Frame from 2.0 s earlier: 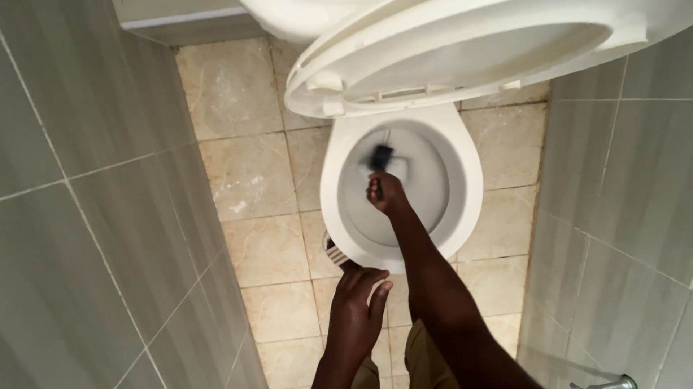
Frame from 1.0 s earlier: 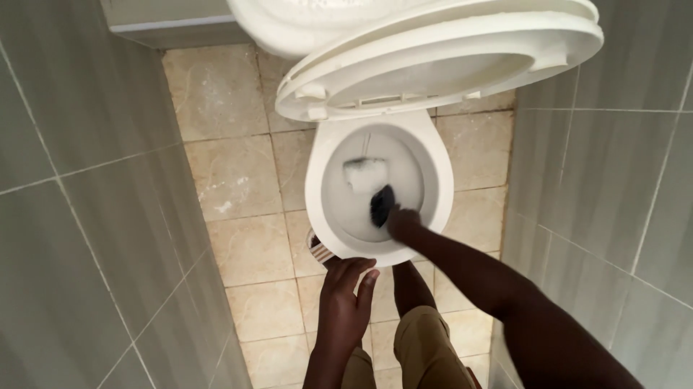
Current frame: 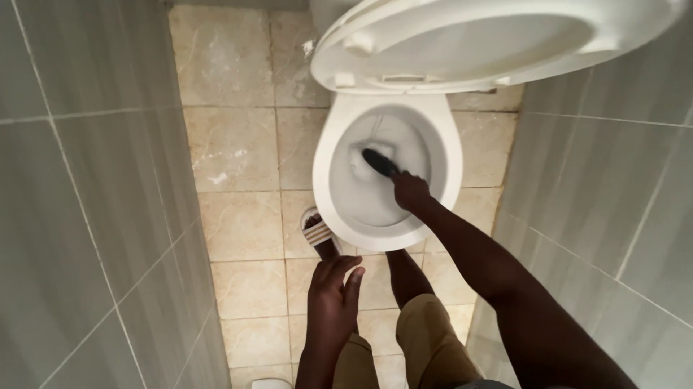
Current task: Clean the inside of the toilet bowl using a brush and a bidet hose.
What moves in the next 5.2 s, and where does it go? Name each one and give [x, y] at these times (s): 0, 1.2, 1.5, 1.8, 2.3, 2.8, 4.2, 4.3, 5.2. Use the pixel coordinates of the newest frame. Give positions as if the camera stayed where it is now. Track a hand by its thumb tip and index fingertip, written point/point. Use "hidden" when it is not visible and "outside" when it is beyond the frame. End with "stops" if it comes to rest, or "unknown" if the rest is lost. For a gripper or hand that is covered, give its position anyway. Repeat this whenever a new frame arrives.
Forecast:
black hand brush: [384, 166] [370, 196] [393, 166] [381, 156] [389, 149] [387, 158] [389, 159] [388, 158] [399, 144]
left hand: [361, 271]/[359, 260] [352, 283]/[350, 273] [346, 272]/[344, 261] [343, 269]/[342, 258] [345, 266]/[344, 256] [340, 265]/[338, 253] [347, 264]/[347, 254] [349, 264]/[348, 254] [353, 259]/[350, 248]
right hand: [400, 187]/[392, 173] [381, 213]/[383, 210] [393, 177]/[400, 180] [383, 157]/[387, 156] [397, 155]/[398, 159] [401, 162]/[402, 165] [397, 158]/[400, 165] [398, 158]/[399, 163] [398, 152]/[403, 154]

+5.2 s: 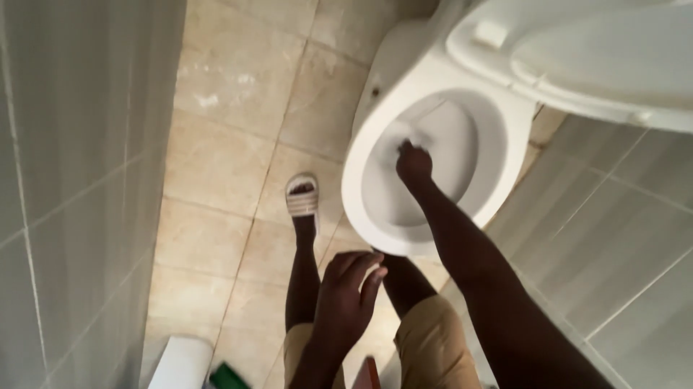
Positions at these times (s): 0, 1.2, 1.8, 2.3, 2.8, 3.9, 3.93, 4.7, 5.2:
black hand brush: [406, 146] [395, 139] [389, 149] [390, 166] [391, 164] [393, 168] [391, 168] [389, 159] [387, 177]
left hand: [383, 275]/[379, 261] [381, 273]/[376, 258] [378, 268]/[375, 256] [375, 268]/[372, 254] [371, 268]/[369, 256] [375, 261]/[372, 248] [376, 262]/[373, 249] [381, 280]/[377, 265] [387, 285]/[384, 271]
right hand: [403, 154]/[407, 157] [392, 148]/[397, 145] [393, 160]/[400, 157] [402, 185]/[404, 175] [404, 175]/[396, 181] [392, 173]/[396, 174] [392, 176]/[397, 178] [392, 165]/[393, 163] [397, 183]/[396, 180]

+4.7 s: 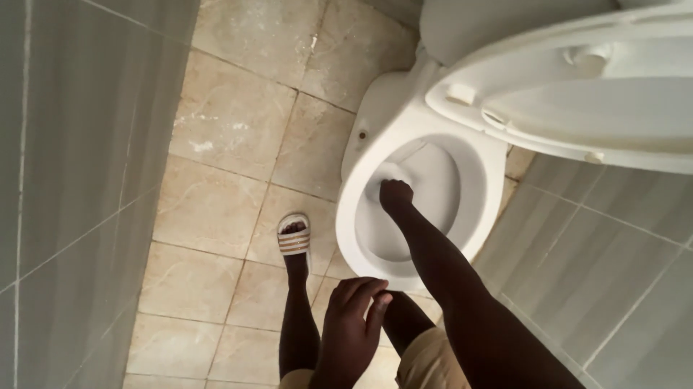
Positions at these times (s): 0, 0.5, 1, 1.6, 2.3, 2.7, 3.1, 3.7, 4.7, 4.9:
black hand brush: [384, 184] [384, 201] [393, 184] [375, 190] [362, 212] [378, 190] [370, 182] [370, 185] [401, 190] [419, 182]
left hand: [387, 297]/[382, 283] [393, 302]/[390, 288] [396, 296]/[391, 284] [405, 304]/[402, 289] [415, 306]/[410, 292] [416, 302]/[411, 286] [407, 304]/[403, 289] [406, 301]/[401, 285] [414, 309]/[410, 293] [418, 315]/[413, 300]
right hand: [387, 190]/[389, 187] [394, 206]/[393, 203] [391, 206]/[390, 199] [392, 207]/[387, 202] [371, 230]/[368, 220] [378, 205]/[379, 206] [379, 191]/[379, 197] [385, 181]/[391, 189] [406, 209]/[406, 205] [417, 204]/[418, 208]

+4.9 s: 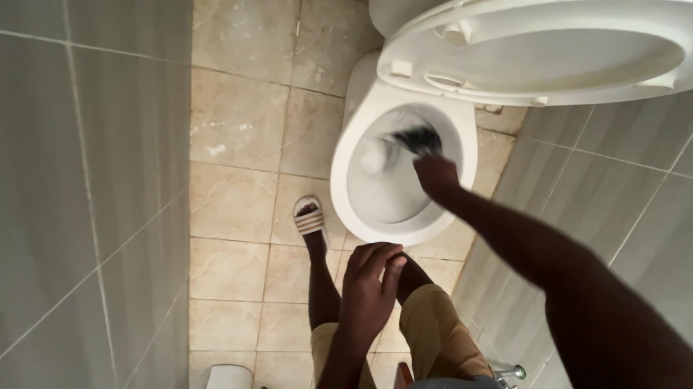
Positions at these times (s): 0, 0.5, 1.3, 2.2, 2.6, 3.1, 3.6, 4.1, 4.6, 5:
black hand brush: [422, 145] [427, 159] [369, 171] [378, 168] [400, 213] [443, 194] [581, 327] outside outside outside
left hand: [404, 261]/[399, 249] [399, 264]/[394, 249] [404, 276]/[401, 265] [424, 335]/[419, 321] [418, 343]/[411, 330] [445, 343]/[437, 331] [547, 332]/[526, 330] outside outside outside
right hand: [424, 167]/[426, 170] [426, 180]/[426, 180] [376, 185]/[377, 191] [379, 176]/[378, 186] [410, 226]/[413, 224] [449, 230]/[438, 219] outside/[573, 365] outside outside outside

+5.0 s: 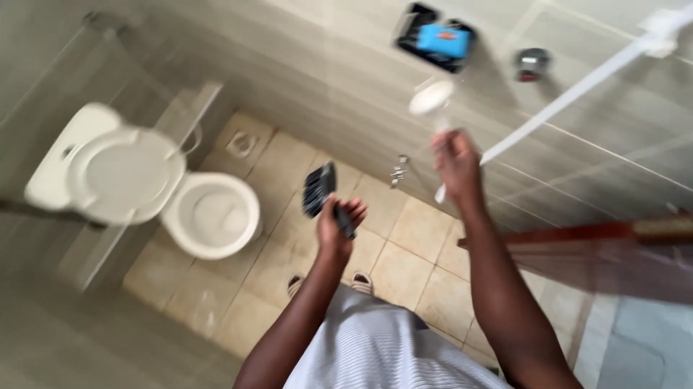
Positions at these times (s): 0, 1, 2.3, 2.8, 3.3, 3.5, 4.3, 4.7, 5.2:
black hand brush: [326, 198] [253, 200] [245, 203] [242, 204] [233, 205] [234, 208] [231, 219] [229, 219] [251, 216]
white bidet hose with spray head: [436, 106] [242, 177] [247, 161] [236, 162] [240, 191] [241, 194] [238, 206] [235, 206] [252, 204]
chrome water valve knob: [531, 65] [531, 65] [531, 65] [531, 65] [477, 104] [480, 106] [482, 110] [487, 105] [529, 100]
left hand: [330, 196]/[341, 206] [250, 187]/[265, 187] [247, 190]/[257, 194] [244, 196]/[259, 200] [240, 201]/[251, 205] [241, 204]/[253, 208] [240, 215]/[250, 218] [238, 216]/[247, 219] [258, 213]/[268, 216]
right hand: [442, 134]/[439, 143] [416, 101]/[420, 111] [541, 55]/[516, 80] [490, 130]/[516, 147] [494, 108]/[470, 102] [493, 106]/[478, 112] [484, 108]/[479, 111] [495, 103]/[484, 108] [402, 163]/[396, 162]

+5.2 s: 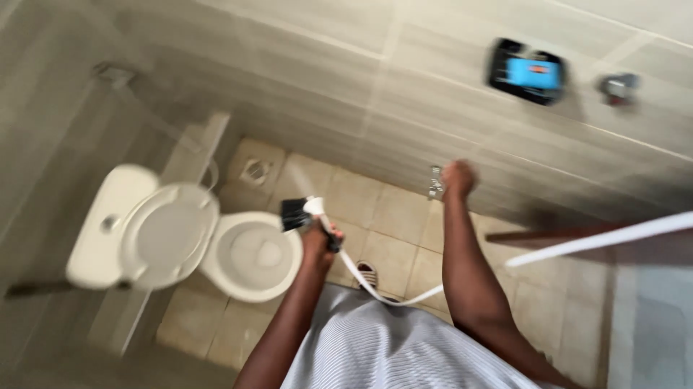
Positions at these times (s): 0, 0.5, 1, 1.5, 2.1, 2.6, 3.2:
black hand brush: [306, 218] [329, 230] [317, 259] [307, 268] [275, 260] [275, 269] [244, 292]
white bidet hose with spray head: [316, 209] [339, 223] [329, 252] [319, 258] [279, 251] [283, 258] [264, 250]
left hand: [314, 215]/[324, 219] [340, 230]/[347, 233] [329, 259]/[336, 261] [321, 267]/[328, 268] [285, 253]/[300, 254] [286, 262]/[298, 262] [257, 287]/[265, 289]
right hand: [461, 159]/[454, 158] [323, 211]/[338, 220] [313, 248]/[323, 252] [308, 238]/[326, 243] [313, 265]/[314, 276] [316, 281]/[320, 282] [295, 274]/[301, 273]

